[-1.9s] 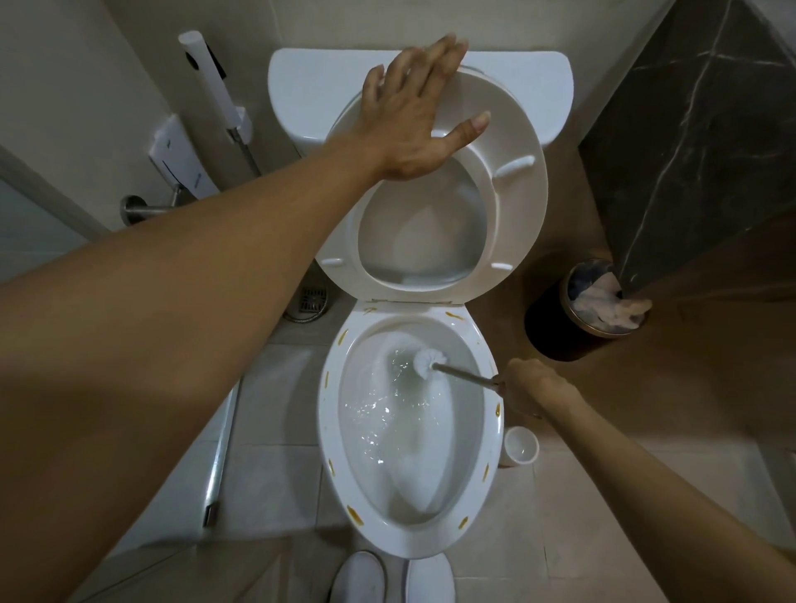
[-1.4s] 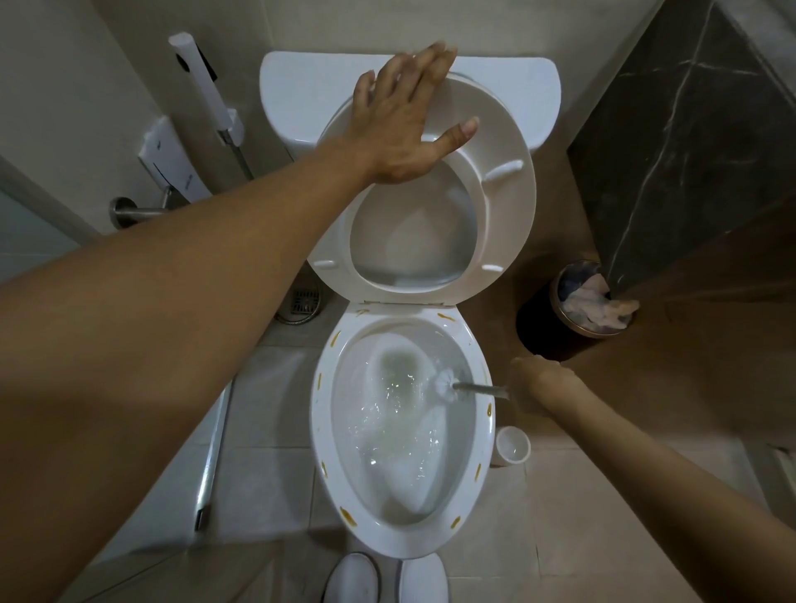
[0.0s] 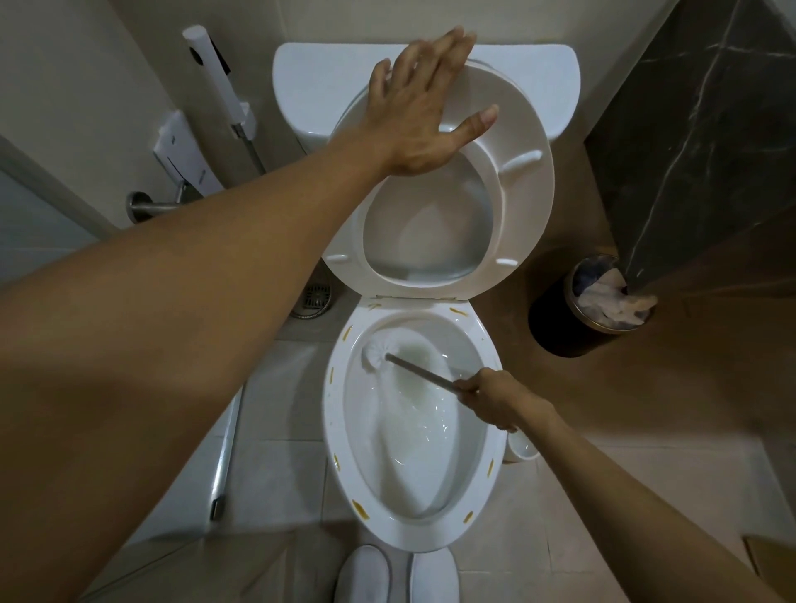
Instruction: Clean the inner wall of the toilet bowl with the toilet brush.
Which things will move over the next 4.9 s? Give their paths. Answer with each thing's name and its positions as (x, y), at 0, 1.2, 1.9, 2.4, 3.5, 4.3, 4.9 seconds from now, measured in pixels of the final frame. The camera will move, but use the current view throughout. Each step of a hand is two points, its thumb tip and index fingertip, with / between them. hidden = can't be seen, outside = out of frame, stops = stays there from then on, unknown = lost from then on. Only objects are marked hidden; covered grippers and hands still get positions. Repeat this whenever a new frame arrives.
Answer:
white toilet brush with metal handle: (425, 374) (449, 365) (430, 443) (443, 440) (447, 385) (435, 396) (399, 394)
left hand: (483, 114)/(463, 36) (483, 110)/(464, 34) (485, 111)/(465, 32) (484, 111)/(465, 33) (486, 114)/(466, 32) (471, 112)/(443, 33) (278, 251)/(265, 205)
right hand: (460, 388)/(456, 392) (481, 394)/(476, 390) (469, 434)/(473, 439) (489, 434)/(488, 436) (478, 409)/(474, 406) (462, 414)/(466, 416) (432, 416)/(433, 422)

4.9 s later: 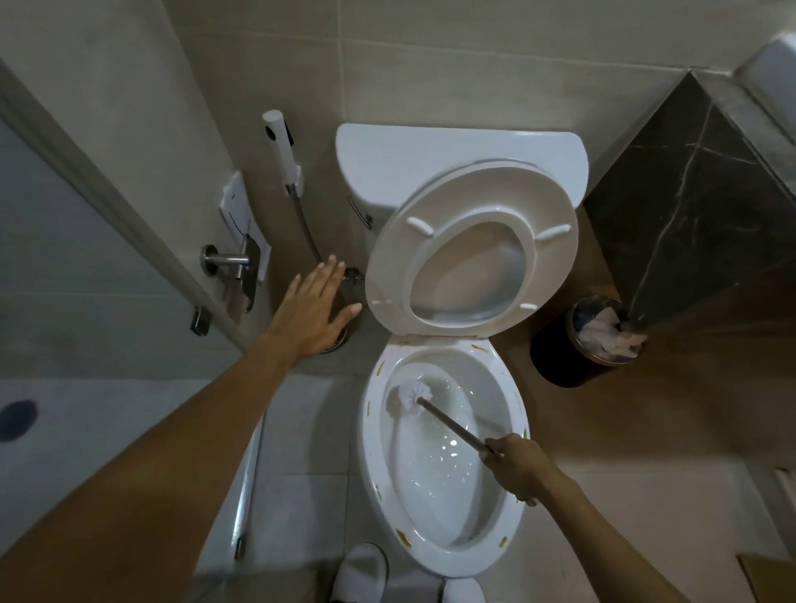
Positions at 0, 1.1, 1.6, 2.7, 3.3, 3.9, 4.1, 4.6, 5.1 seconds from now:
white toilet brush with metal handle: (454, 426) (440, 398) (437, 391) (426, 407) (422, 418) (421, 418) (422, 419) (420, 420) (427, 423)
left hand: (358, 304)/(340, 263) (370, 239)/(355, 206) stops
right hand: (488, 445)/(485, 451) (458, 409)/(468, 414) (453, 401)/(457, 405) (439, 416)/(447, 418) (433, 427)/(444, 433) (434, 428)/(444, 437) (434, 429)/(444, 436) (432, 430)/(440, 436) (436, 434)/(446, 447)

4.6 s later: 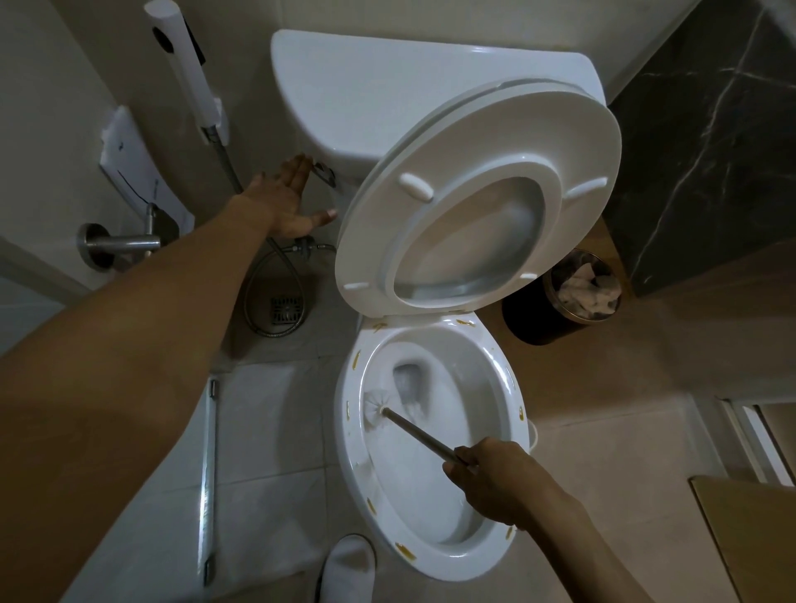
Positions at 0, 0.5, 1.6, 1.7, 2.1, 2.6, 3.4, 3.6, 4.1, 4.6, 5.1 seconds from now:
white toilet brush with metal handle: (425, 439) (435, 441) (491, 487) (510, 494) (578, 497) (587, 510) (635, 444) (614, 472) (592, 493) (592, 452) (588, 440)
left hand: (334, 214)/(307, 159) (332, 212)/(306, 162) (446, 191)/(405, 122) (498, 180)/(455, 107) (651, 178)/(625, 102) (651, 207)/(634, 140) (630, 230)/(627, 166) (632, 239)/(629, 176) stops
right hand: (445, 454)/(451, 453) (451, 458)/(460, 466) (577, 543)/(570, 523) (603, 565)/(592, 541) (704, 573)/(670, 540) (717, 578)/(689, 560) (715, 512)/(705, 493) (680, 521)/(676, 508) (642, 526)/(649, 518) (646, 452)/(647, 437) (630, 446)/(629, 412)

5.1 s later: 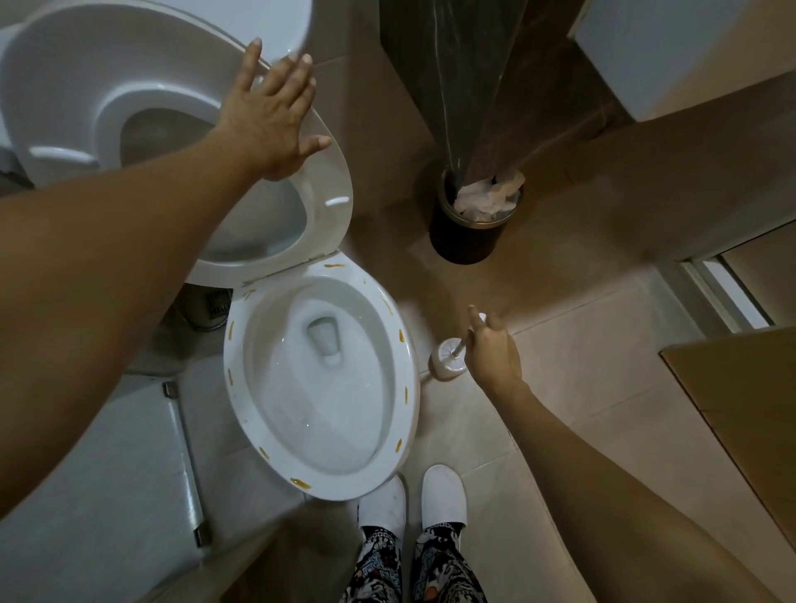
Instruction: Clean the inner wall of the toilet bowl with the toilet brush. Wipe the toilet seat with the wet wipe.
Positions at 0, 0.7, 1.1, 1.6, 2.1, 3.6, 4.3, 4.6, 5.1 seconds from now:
left hand: (332, 134)/(314, 66) (332, 129)/(312, 65) (330, 95)/(299, 31) (250, 104)/(193, 10) outside outside outside outside outside
right hand: (474, 338)/(473, 306) (462, 344)/(482, 305) (464, 286)/(487, 248) (412, 166)/(441, 119) (229, 146)/(259, 71) outside outside outside outside

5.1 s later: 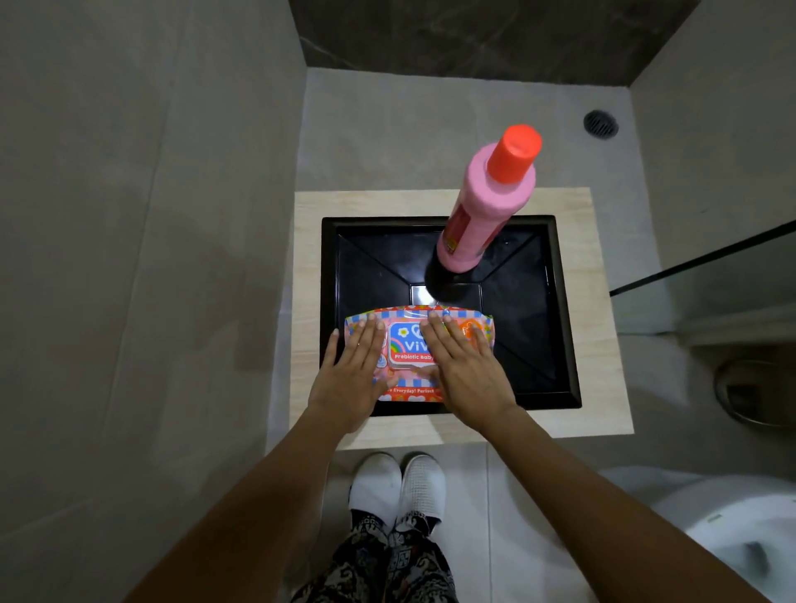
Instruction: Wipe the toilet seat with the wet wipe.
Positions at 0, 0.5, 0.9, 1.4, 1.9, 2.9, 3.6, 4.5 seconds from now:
white wet wipe: hidden hidden hidden hidden hidden (461, 297) (482, 338) (482, 336)
left hand: (394, 367)/(371, 346) (399, 367)/(376, 312) (401, 365)/(385, 308) (403, 363)/(392, 309) (417, 366)/(406, 310) (419, 365)/(405, 307) (439, 327)/(418, 263) (425, 399)/(402, 365)
right hand: (422, 369)/(430, 328) (432, 302)/(431, 271) (437, 294)/(424, 252) (427, 309)/(426, 280) (441, 368)/(442, 344) (507, 296)/(497, 288) (492, 381)/(496, 369) (482, 372)/(488, 340)

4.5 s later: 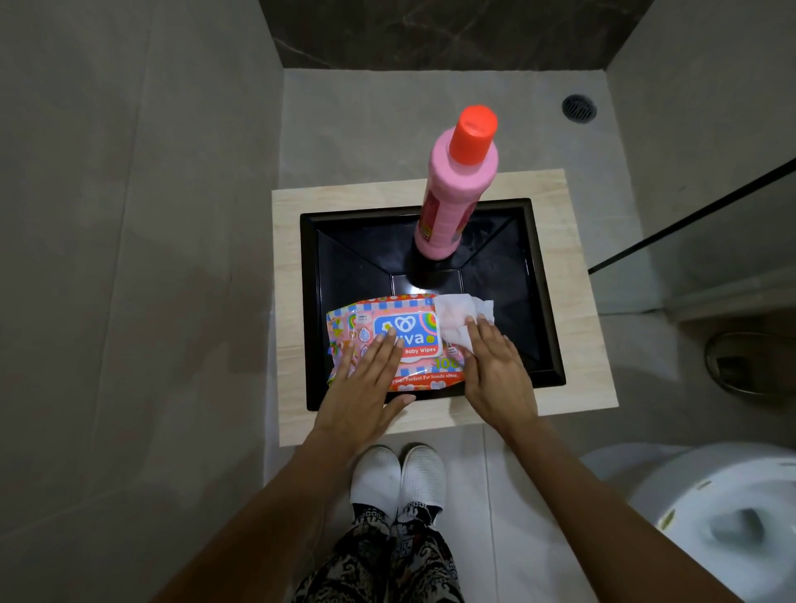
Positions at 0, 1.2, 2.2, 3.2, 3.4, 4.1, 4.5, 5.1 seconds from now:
white wet wipe: (464, 320) (466, 330) (654, 428) outside (648, 595) (653, 598) outside outside
left hand: (410, 385)/(387, 354) (420, 388)/(400, 344) (580, 399)/(542, 350) (661, 597)/(689, 572) (647, 581)/(677, 564) (640, 574)/(670, 562) (640, 579)/(674, 565) (634, 575)/(670, 564)
right hand: (465, 355)/(470, 323) (483, 370)/(477, 318) (699, 478)/(694, 426) outside outside (628, 599)/(648, 583) outside outside

